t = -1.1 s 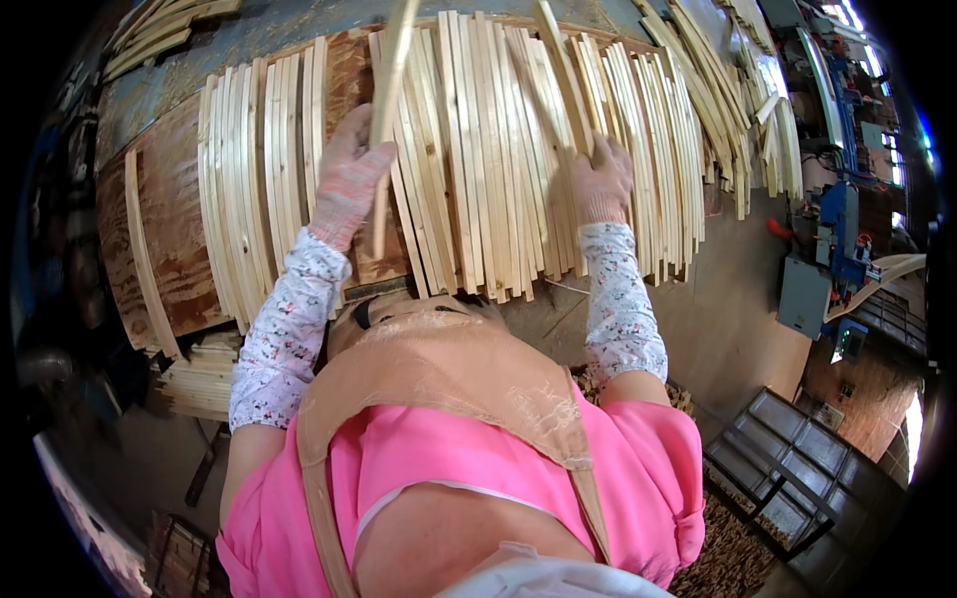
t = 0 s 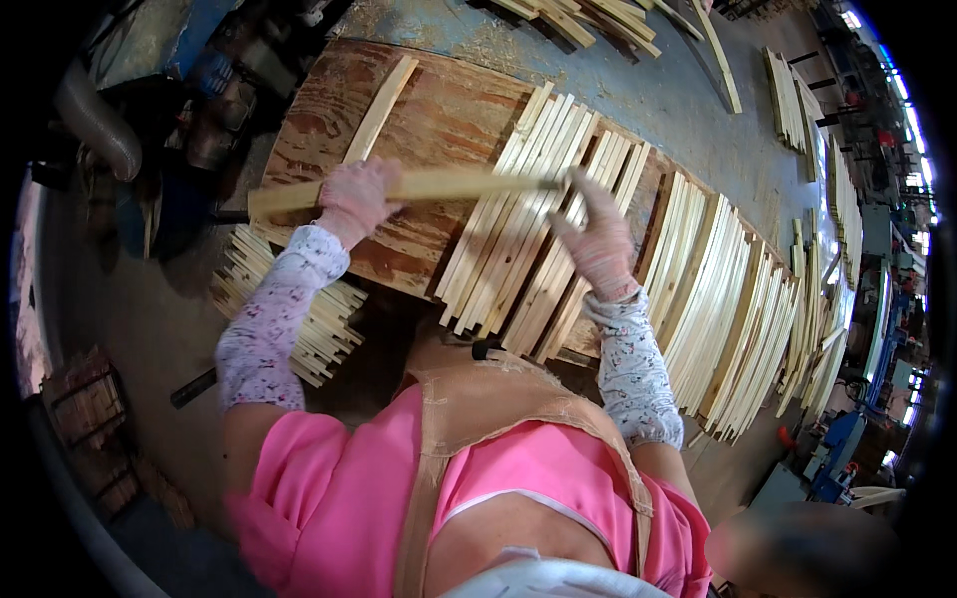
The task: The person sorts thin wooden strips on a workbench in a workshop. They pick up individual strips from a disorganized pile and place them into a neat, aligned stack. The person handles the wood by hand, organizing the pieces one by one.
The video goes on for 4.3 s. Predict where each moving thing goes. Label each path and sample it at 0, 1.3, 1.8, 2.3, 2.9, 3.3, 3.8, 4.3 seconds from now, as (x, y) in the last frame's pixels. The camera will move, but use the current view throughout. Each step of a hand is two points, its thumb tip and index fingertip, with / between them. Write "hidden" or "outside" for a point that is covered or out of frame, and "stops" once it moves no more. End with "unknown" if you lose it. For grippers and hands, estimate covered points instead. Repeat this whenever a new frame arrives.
thin wooden strip: (404, 188) (374, 116) (385, 154) (289, 294) (264, 353) (259, 355) hidden hidden
thin wooden strip: (411, 182) (378, 118) (393, 156) (292, 289) (265, 348) (260, 349) hidden hidden
thin wooden strip: (371, 126) (380, 122) (400, 158) (281, 296) (257, 347) (254, 347) hidden hidden
left hand: (399, 209)/(383, 172) (373, 155)/(346, 145) (413, 139)/(401, 136) (298, 303)/(315, 287) (266, 351)/(268, 359) (271, 349)/(271, 361) (268, 328)/(276, 339) (392, 260)/(381, 229)
right hand: (554, 215)/(573, 169) (536, 292)/(550, 267) (467, 287)/(480, 239) (361, 359)/(341, 341) (364, 347)/(356, 328) (377, 352)/(374, 328) (370, 370)/(374, 343) (523, 349)/(537, 327)

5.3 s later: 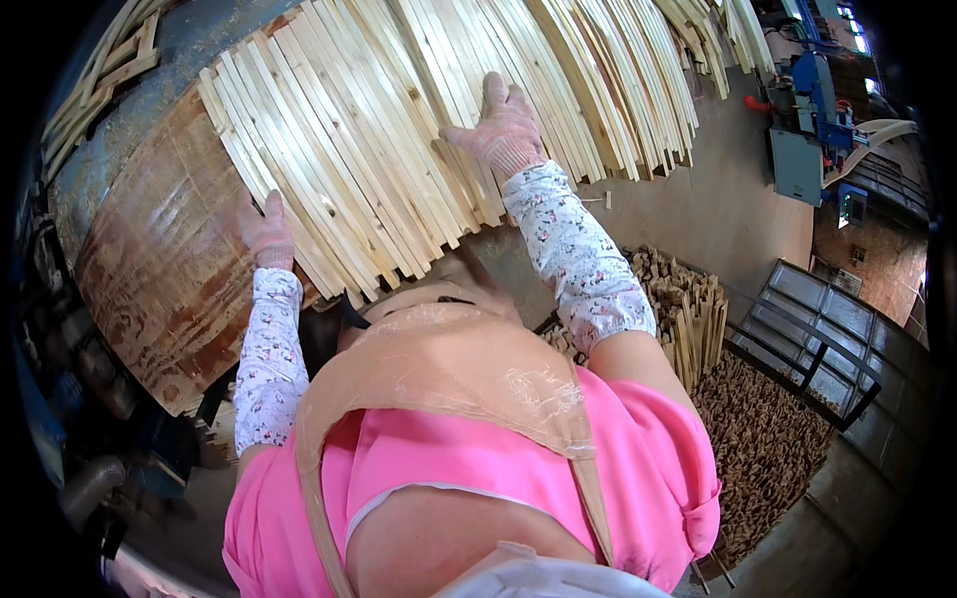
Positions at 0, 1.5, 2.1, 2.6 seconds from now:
row of pale wooden strips: (329, 157) (352, 139) stops
small bunch of wooden strips: hidden (504, 69) (477, 94) (503, 90)
left hand: (275, 190)/(250, 181) (540, 147)/(485, 118) (496, 152)/(494, 139) (490, 142)/(502, 134)
right hand: (448, 135)/(498, 80) (512, 109)/(536, 71) (522, 117)/(533, 76) (537, 110)/(529, 107)

